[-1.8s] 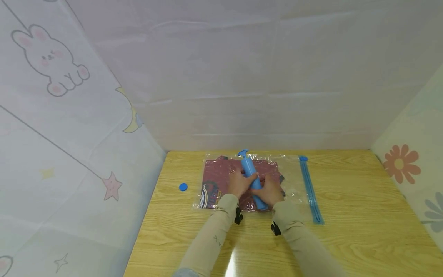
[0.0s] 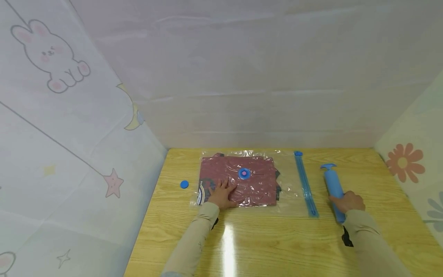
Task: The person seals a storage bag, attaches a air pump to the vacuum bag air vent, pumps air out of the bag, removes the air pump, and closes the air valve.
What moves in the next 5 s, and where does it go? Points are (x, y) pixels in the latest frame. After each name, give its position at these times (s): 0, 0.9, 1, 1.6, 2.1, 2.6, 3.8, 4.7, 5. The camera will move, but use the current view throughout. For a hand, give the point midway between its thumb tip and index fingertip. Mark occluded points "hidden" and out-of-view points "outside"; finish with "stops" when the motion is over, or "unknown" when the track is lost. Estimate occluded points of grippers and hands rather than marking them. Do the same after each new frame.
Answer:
round blue valve cap: (184, 184) (184, 184) (184, 184) (184, 184) (184, 184) (184, 184) hidden (188, 185) (194, 177)
right hand: (345, 198) (346, 197) (346, 197) (350, 194) (346, 188) (307, 190) (295, 200) stops

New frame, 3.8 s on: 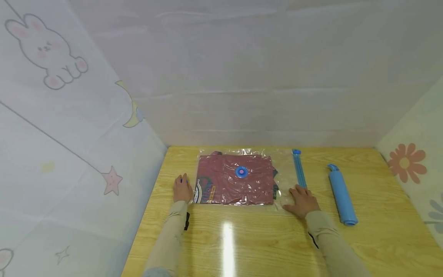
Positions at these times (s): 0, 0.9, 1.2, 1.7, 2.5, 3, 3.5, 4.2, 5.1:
round blue valve cap: hidden (185, 183) (191, 175) (226, 171) (241, 172) stops
left hand: (191, 179) (190, 182) (196, 175) (232, 170) (244, 173) stops

